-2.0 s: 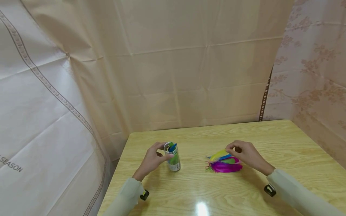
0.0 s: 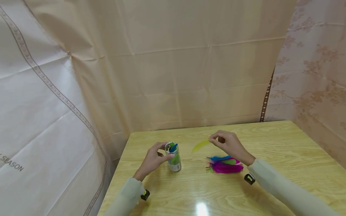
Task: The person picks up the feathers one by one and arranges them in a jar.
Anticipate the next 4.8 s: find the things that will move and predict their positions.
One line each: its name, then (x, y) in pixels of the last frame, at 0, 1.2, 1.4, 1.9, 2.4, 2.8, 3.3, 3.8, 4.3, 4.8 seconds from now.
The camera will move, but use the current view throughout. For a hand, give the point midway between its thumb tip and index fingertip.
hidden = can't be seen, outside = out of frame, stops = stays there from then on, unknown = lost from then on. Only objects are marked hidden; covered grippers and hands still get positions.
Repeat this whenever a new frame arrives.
yellow feather: (201, 145) (187, 140) (185, 140) (181, 142) (175, 147) stops
right hand: (210, 141) (197, 135) (194, 136) (189, 138) (182, 143) (178, 145) (175, 149) (176, 148) (174, 149) (186, 143)

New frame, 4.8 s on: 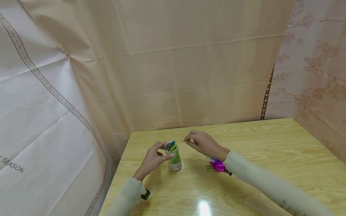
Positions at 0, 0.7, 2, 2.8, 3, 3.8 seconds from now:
blue feather: (214, 158) (214, 158) (214, 158) (222, 157) (222, 156) (221, 153)
right hand: (186, 143) (211, 145) (230, 151) (230, 156) (231, 157) (232, 152)

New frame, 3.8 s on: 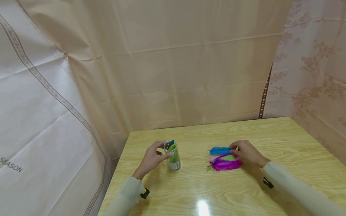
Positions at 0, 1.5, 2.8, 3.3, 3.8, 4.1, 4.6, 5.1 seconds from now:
blue feather: (220, 151) (218, 143) (211, 139) (208, 138) (205, 137) (202, 136) (197, 135) (190, 134)
right hand: (230, 151) (228, 140) (222, 135) (220, 134) (216, 133) (213, 132) (208, 131) (201, 130)

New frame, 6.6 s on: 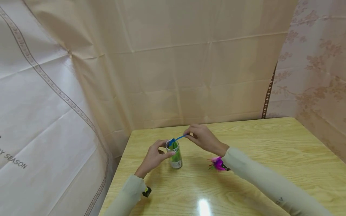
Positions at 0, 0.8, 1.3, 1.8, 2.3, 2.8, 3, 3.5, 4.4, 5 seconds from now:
blue feather: (175, 140) (171, 144) stops
right hand: (185, 137) (175, 143) (172, 146) (174, 143) (171, 145) (170, 146) (176, 141) (200, 143) (227, 152) (237, 161)

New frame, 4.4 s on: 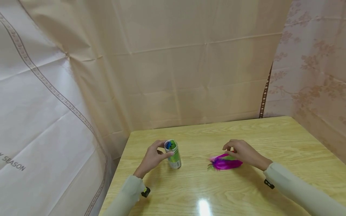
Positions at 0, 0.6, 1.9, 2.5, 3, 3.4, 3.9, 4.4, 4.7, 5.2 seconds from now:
magenta feather: (227, 164) (227, 164) (227, 166) (226, 166) (225, 163) (225, 161) (226, 160) (225, 156) (223, 152) (219, 149)
right hand: (225, 152) (235, 161) (236, 161) (237, 158) (237, 155) (237, 154) (237, 152) (235, 149) (234, 146) (232, 142)

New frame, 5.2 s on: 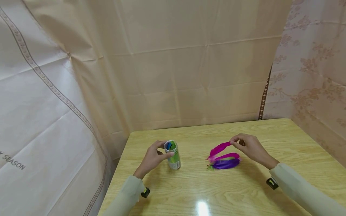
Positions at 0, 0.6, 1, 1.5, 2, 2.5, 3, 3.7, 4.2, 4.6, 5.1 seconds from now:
magenta feather: (219, 149) (215, 146) (212, 144) (208, 142) (203, 140) (196, 137) (189, 135) (183, 135) (179, 136) (176, 140) (174, 145)
right hand: (231, 143) (227, 140) (224, 138) (221, 136) (215, 133) (208, 131) (201, 128) (194, 128) (190, 129) (186, 133) (179, 141)

